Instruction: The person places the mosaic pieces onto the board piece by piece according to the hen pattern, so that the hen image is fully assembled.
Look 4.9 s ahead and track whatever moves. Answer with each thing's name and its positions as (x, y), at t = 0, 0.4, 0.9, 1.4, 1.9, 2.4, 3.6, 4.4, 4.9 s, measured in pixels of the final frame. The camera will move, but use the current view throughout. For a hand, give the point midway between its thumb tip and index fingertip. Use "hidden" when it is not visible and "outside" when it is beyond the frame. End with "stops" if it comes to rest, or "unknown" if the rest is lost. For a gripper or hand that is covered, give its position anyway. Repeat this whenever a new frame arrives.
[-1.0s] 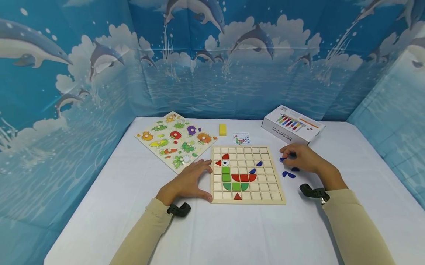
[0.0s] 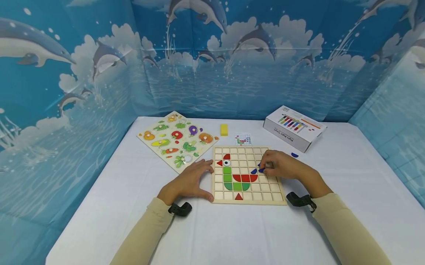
right hand: (269, 172) (269, 172) (270, 172) (270, 171) (287, 159) (299, 158) stops

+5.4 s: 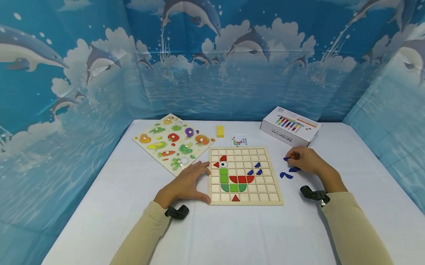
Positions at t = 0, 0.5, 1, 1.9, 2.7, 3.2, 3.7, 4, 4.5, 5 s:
blue half-round mosaic piece: (286, 159) (279, 160) (262, 176) (261, 180) stops
blue half-round mosaic piece: (297, 168) (297, 168) (297, 168) (297, 168) (297, 168) (297, 168) (296, 166) (294, 165) (293, 164) (278, 163)
right hand: (294, 161) (287, 161) (269, 178) (269, 181) (287, 166) (302, 166) (305, 169) (303, 168) (301, 167) (287, 166)

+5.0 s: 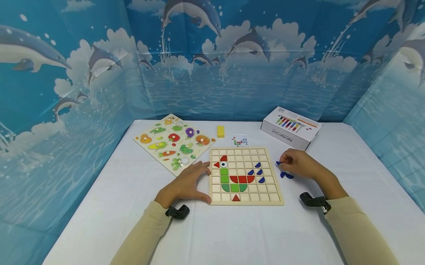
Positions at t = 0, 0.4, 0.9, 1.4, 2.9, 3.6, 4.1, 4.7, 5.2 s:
blue half-round mosaic piece: (279, 163) (266, 163) stops
right hand: (287, 166) (275, 164) (273, 165) (273, 165) (287, 172) (301, 173) (303, 168) (301, 169) (299, 166)

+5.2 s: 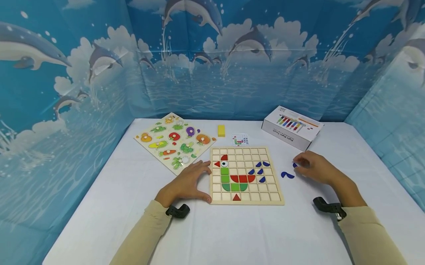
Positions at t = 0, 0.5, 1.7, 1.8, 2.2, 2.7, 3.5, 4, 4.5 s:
blue half-round mosaic piece: (295, 165) (293, 165) (272, 170) (269, 171) stops
right hand: (300, 166) (301, 168) (281, 172) (279, 173) (277, 172) (277, 173) (284, 173) (295, 177) (297, 176)

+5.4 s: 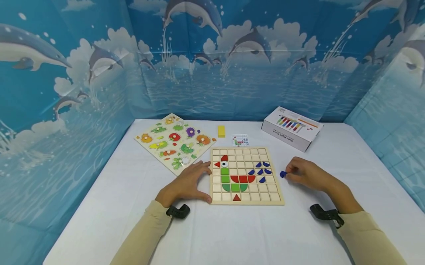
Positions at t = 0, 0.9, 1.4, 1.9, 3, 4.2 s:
blue half-round mosaic piece: (284, 173) (270, 177) stops
right hand: (293, 175) (280, 180) (279, 180) (279, 181) (288, 172) unknown

